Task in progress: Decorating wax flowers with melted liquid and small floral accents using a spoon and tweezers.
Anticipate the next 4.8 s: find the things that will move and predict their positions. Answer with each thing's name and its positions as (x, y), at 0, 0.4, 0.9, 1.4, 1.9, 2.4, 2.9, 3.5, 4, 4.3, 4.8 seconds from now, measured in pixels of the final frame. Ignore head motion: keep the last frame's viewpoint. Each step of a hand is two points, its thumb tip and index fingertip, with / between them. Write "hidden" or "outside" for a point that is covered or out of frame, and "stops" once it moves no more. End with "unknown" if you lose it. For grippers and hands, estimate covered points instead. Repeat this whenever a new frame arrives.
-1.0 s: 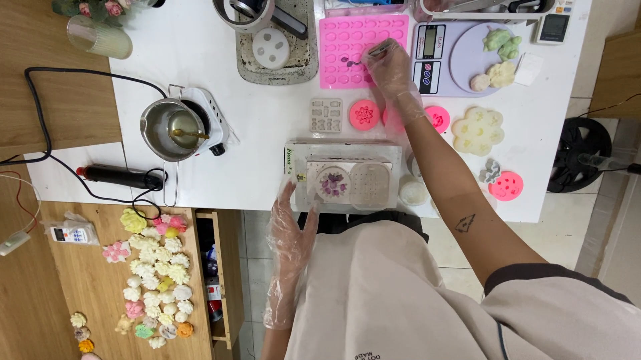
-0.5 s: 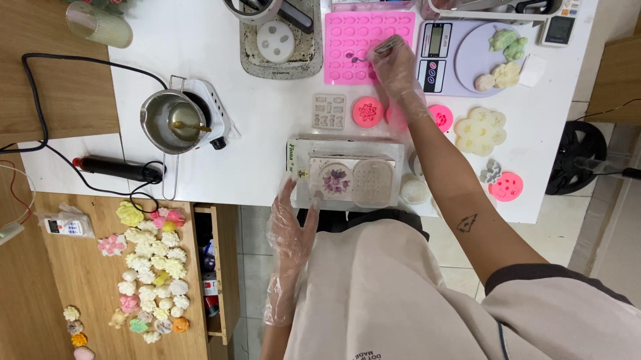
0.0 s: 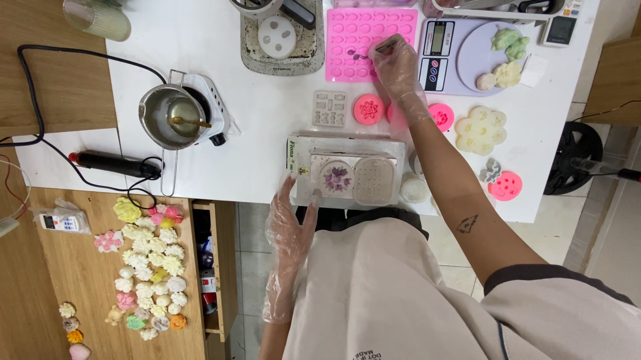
metal tweezers: (380, 49) (378, 50) (378, 50) (379, 50) (397, 48) (361, 170) (354, 173) stops
small purple dried petal: (357, 57) (357, 57) (357, 57) (357, 57) (362, 54) (326, 180) (328, 184) (327, 189) (327, 188) (326, 183) (325, 182)
left hand: (310, 204)/(287, 179) (311, 203)/(288, 179) (312, 203)/(289, 178) (313, 203)/(289, 177) (312, 200)/(283, 178) (318, 206)/(288, 177) (317, 211)/(289, 179) (313, 215)/(284, 185) stops
right hand: (372, 50)/(381, 47) (372, 50)/(380, 45) (371, 49)/(379, 47) (375, 52)/(382, 49) (385, 51)/(397, 45) (352, 176)/(362, 172) (346, 183)/(351, 173) (344, 190)/(349, 181) (346, 187)/(349, 180) (341, 186)/(347, 179) (340, 184)/(347, 176)

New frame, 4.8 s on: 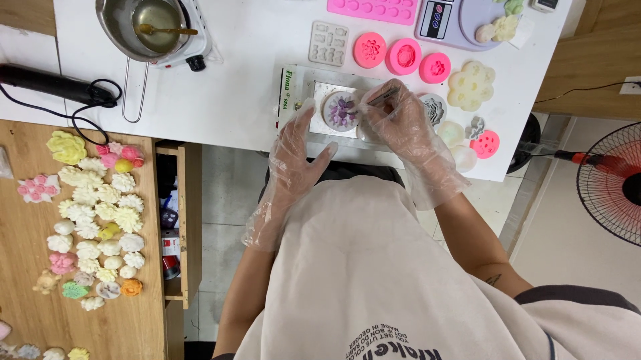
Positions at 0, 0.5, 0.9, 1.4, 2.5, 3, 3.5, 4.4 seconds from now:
metal tweezers: (375, 100) (373, 98) (372, 98) (380, 93) (379, 91) outside outside outside
right hand: (364, 109)/(371, 101) (363, 109)/(369, 100) (359, 108)/(367, 100) (364, 103)/(375, 92) (366, 103)/(372, 94) outside outside outside

